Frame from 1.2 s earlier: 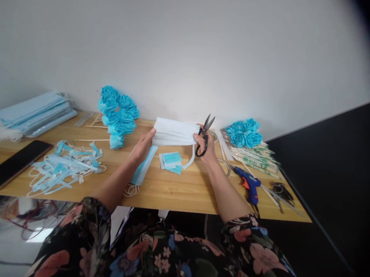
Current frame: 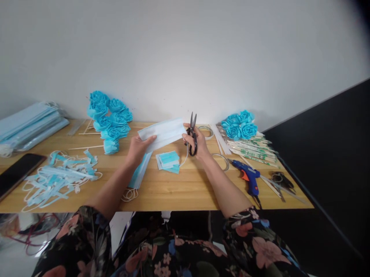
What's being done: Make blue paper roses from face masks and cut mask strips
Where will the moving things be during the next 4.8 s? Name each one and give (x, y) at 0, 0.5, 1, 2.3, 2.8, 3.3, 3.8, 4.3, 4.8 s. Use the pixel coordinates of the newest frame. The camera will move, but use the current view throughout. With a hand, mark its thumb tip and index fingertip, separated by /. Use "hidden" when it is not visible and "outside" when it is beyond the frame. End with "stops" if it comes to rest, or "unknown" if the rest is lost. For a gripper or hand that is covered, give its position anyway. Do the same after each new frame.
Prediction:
pale blue pleated face mask: (163, 134) (158, 131) (163, 134) hidden (145, 115) (155, 120) (154, 121) (150, 119) (149, 117)
black scissors: (192, 134) (196, 131) (195, 131) (201, 127) (179, 140) (183, 139) (181, 139) stops
right hand: (182, 134)/(184, 125) (186, 129)/(190, 123) (185, 130)/(189, 119) (192, 124)/(194, 117) (174, 136)/(166, 141) (179, 133)/(175, 144) (176, 135)/(175, 146) (175, 135)/(169, 136) (175, 135)/(169, 136)

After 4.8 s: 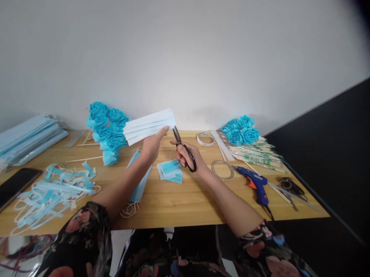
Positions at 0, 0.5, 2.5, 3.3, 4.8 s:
pale blue pleated face mask: (149, 126) (154, 128) hidden (154, 132) (155, 129)
left hand: (168, 126)/(164, 133) (173, 130)/(173, 136) unknown
right hand: (177, 144)/(169, 144) (179, 143)/(174, 149) (178, 143)/(171, 144) (182, 142)/(174, 146) (183, 140)/(179, 152)

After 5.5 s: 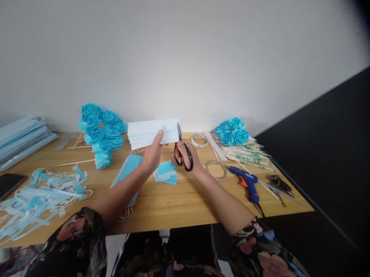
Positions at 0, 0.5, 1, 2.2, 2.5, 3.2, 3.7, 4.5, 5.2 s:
pale blue pleated face mask: (153, 132) (153, 132) (153, 132) (155, 133) (155, 133) (156, 133) (144, 121) (144, 116) (128, 107)
black scissors: (182, 146) (181, 146) (181, 146) (183, 145) (183, 145) (183, 145) (178, 147) (171, 154) (175, 155)
right hand: (178, 140)/(178, 154) (178, 141)/(177, 153) (177, 140)/(177, 152) (179, 139)/(179, 151) (178, 140)/(178, 151) (178, 139)/(177, 150) (174, 143)/(165, 145) (163, 153)/(158, 153) (168, 155)/(160, 154)

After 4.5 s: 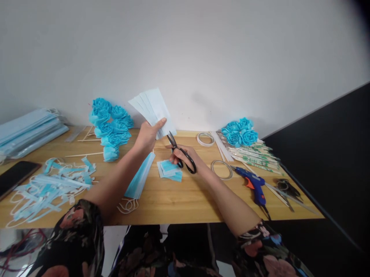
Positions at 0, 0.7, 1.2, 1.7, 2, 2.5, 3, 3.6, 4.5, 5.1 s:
pale blue pleated face mask: (154, 112) (138, 102) (154, 111) (157, 114) stops
left hand: (167, 118)/(164, 116) (154, 108)/(149, 106) (169, 119)/(166, 118) (170, 120)/(166, 119) (169, 120)/(166, 120) (171, 121)/(167, 121) (170, 121)/(167, 121) (170, 121)/(166, 120) (170, 121)/(167, 120) (173, 125)/(169, 122)
right hand: (171, 149)/(165, 149) (176, 151)/(167, 150) (177, 144)/(169, 145) (178, 143)/(170, 142) (177, 143)/(169, 143) (178, 143)/(170, 145) (177, 142)/(172, 148) (177, 143)/(171, 147) (176, 143)/(172, 150) (177, 143)/(171, 145)

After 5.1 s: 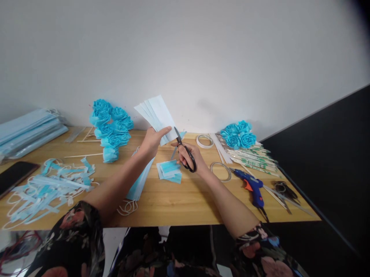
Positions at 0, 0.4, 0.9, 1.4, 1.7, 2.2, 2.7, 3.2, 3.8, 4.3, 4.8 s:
pale blue pleated face mask: (158, 118) (161, 119) (163, 121) (163, 121) (163, 121) (163, 121) (162, 120) (167, 122) stops
left hand: (173, 127)/(169, 124) (176, 129)/(171, 126) (177, 131)/(174, 127) (178, 131)/(174, 126) (177, 130)/(174, 126) (177, 131)/(174, 126) (176, 128)/(172, 125) (180, 131)/(175, 128) stops
right hand: (176, 145)/(170, 147) (178, 144)/(175, 151) (179, 143)/(181, 155) (179, 144)/(181, 154) (179, 144)/(180, 154) (178, 144)/(181, 153) (177, 145)/(175, 150) (180, 144)/(181, 152) stops

